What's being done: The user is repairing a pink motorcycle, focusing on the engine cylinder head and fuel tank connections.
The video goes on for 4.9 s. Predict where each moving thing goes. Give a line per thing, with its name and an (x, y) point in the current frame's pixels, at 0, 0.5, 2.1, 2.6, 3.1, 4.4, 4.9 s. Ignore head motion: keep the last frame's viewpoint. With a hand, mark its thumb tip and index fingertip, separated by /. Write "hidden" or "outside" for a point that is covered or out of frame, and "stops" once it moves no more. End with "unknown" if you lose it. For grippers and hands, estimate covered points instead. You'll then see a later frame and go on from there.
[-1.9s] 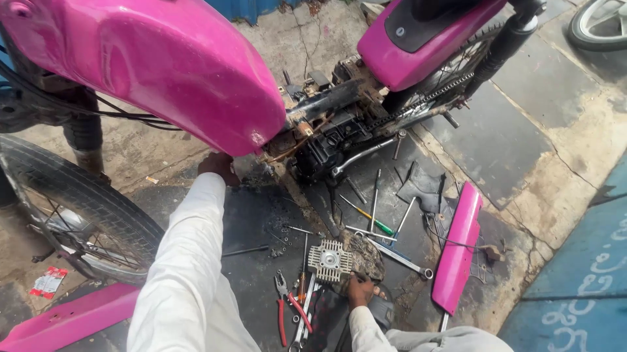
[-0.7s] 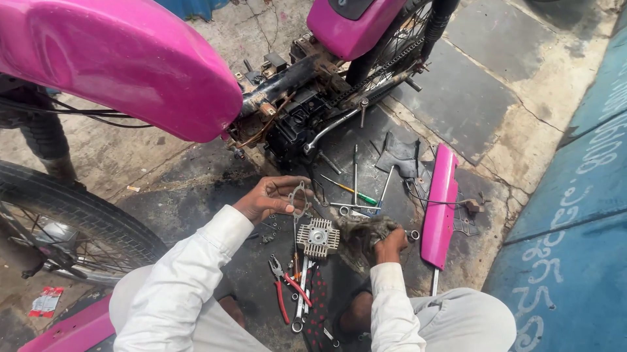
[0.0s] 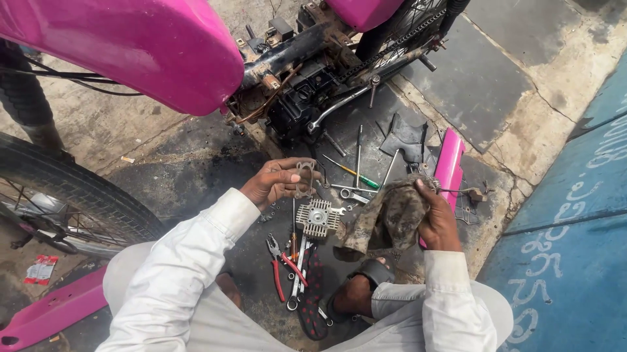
metal cylinder head gasket: (306, 180) (332, 191) (333, 178) (331, 179) (325, 172) (339, 189) (341, 198)
dirty grey rag: (385, 219) (382, 190) (375, 220) (375, 220) (375, 220) (363, 215) (362, 208)
left hand: (294, 178)/(313, 161) (329, 177)/(339, 188) (329, 164)/(332, 170) (329, 165)/(331, 170) (321, 165)/(325, 163) (338, 170)/(343, 185) (343, 181)/(342, 198)
right hand: (420, 182)/(416, 181) (398, 196)/(406, 187) unknown

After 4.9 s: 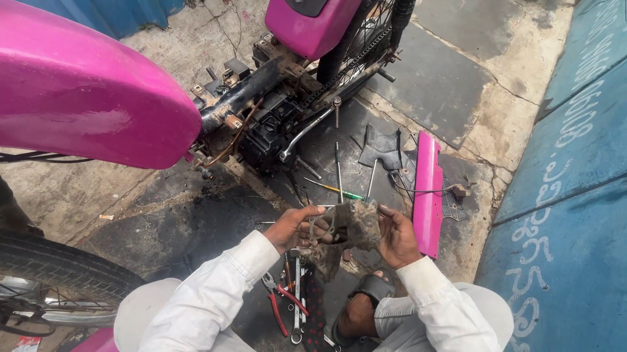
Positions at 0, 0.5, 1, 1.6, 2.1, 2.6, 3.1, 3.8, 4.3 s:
metal cylinder head gasket: (322, 227) (327, 233) (332, 240) (331, 244) (322, 228) (325, 239) (329, 242) (326, 232) (335, 239)
dirty grey rag: (348, 231) (345, 242) (333, 246) (343, 254) (340, 246) (339, 251) (347, 255) (345, 256) (346, 247)
left hand: (320, 210)/(324, 226) (323, 219)/(328, 231) (332, 230)/(331, 239) (332, 226)/(336, 240) (315, 211)/(321, 226) (326, 223)/(327, 236) (328, 225)/(330, 239) (321, 216)/(331, 225) (330, 222)/(338, 234)
right hand: (385, 210)/(378, 207) (353, 231)/(346, 221) (346, 246)/(338, 235) (353, 237)/(343, 234) (364, 232)/(356, 221) (343, 244)/(339, 233) (354, 235)/(345, 223) (349, 237)/(343, 232) (352, 234)/(350, 227)

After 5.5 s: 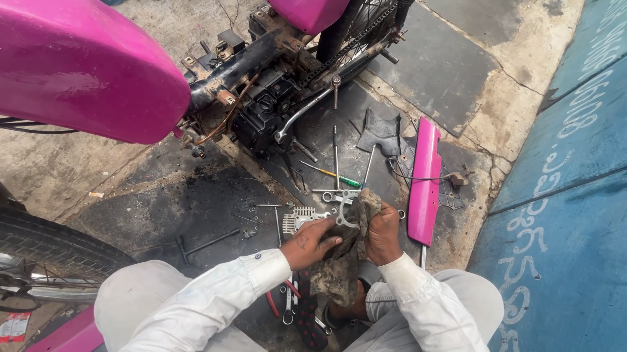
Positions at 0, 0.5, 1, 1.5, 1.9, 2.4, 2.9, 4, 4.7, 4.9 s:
metal cylinder head gasket: (346, 211) (334, 210) (318, 205) (324, 208) (322, 200) (325, 214) (324, 218) (317, 200) (321, 219) (321, 218)
dirty grey rag: (348, 249) (349, 219) (351, 232) (339, 223) (355, 231) (337, 221) (350, 237) (333, 210) (335, 246) (333, 223)
left hand: (339, 238)/(336, 215) (323, 239)/(326, 178) (322, 229)/(314, 192) (326, 230)/(320, 192) (329, 223)/(312, 188) (328, 230)/(327, 181) (316, 240)/(318, 201) (320, 215)/(306, 181) (325, 238)/(317, 192) (323, 235)/(314, 192)
right hand: (363, 203)/(359, 196) (348, 213)/(346, 200) (367, 203)/(358, 205) (346, 224)/(336, 215) (366, 196)/(360, 198) (340, 218)/(333, 209) (358, 207)/(353, 208) (334, 219)/(331, 204) (337, 212)/(333, 217) (339, 211)/(335, 206)

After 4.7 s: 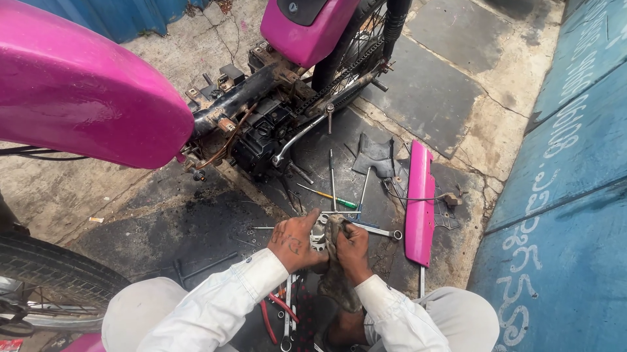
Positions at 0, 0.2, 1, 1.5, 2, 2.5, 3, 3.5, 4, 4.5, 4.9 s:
metal cylinder head gasket: (318, 232) (318, 232) (316, 230) (362, 237) (378, 232) (394, 227) stops
dirty grey rag: (335, 264) (333, 240) (346, 273) (350, 263) (353, 256) (337, 237) (266, 222) (257, 217) (262, 205) (238, 238) (249, 235)
left hand: (324, 254)/(316, 210) (322, 252)/(313, 209) (322, 245)/(313, 206) (310, 256)/(306, 218) (291, 275)/(296, 248) (297, 260)/(292, 238) (252, 216)/(246, 209) (215, 216)/(231, 211) (261, 229)/(260, 218) (239, 231)/(231, 209) (234, 235)/(238, 216)
right hand: (337, 229)/(333, 234) (338, 228)/(334, 224) (344, 225)/(330, 226) (368, 241)/(370, 242) (356, 269)/(374, 268) (358, 221)/(354, 218) (286, 215)/(281, 215) (270, 192)/(266, 196) (280, 187)/(273, 183) (265, 215)/(261, 207) (264, 223)/(254, 210)

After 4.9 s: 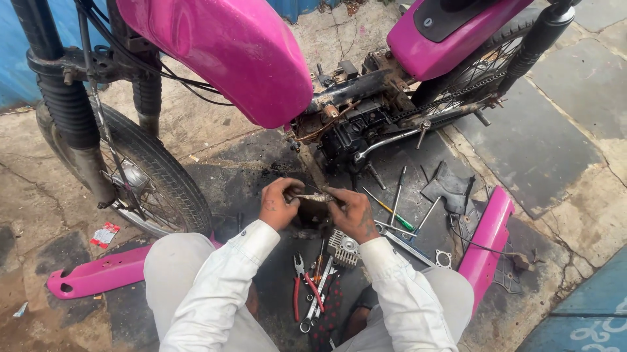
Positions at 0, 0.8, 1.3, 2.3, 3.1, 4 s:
dirty grey rag: (312, 209) (304, 199) (282, 202) (275, 156) (292, 164) (281, 146)
left hand: (298, 205)/(308, 189) (273, 178)/(292, 181) (263, 186)/(278, 183) (282, 153)/(283, 143) (284, 135)/(288, 130) (279, 121)/(279, 116)
right hand: (330, 203)/(326, 188) (314, 243)/(308, 225) (305, 249)/(303, 232) (337, 245)/(336, 223) (337, 249)/(338, 226) (340, 249)/(341, 226)

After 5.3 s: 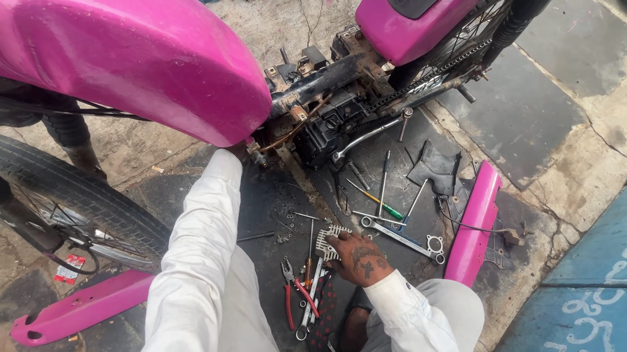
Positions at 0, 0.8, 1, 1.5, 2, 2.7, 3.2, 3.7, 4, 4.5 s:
dirty grey rag: hidden (256, 188) (267, 180) (269, 182) hidden hidden (256, 179) (263, 169) (252, 162) (262, 186)
left hand: (266, 139)/(265, 133) (253, 140)/(252, 134) (261, 148)/(259, 139) (248, 136)/(247, 132) (227, 122)/(231, 120) (250, 117)/(253, 109) (247, 138)/(251, 129) (248, 145)/(249, 137) (232, 130)/(238, 121) (257, 143)/(258, 136)
right hand: (329, 266)/(328, 240) (323, 177)/(328, 154) (322, 170)/(328, 149) (318, 168)/(329, 152) (313, 176)/(325, 150) (318, 172)/(329, 148) (322, 174)/(330, 148) stops

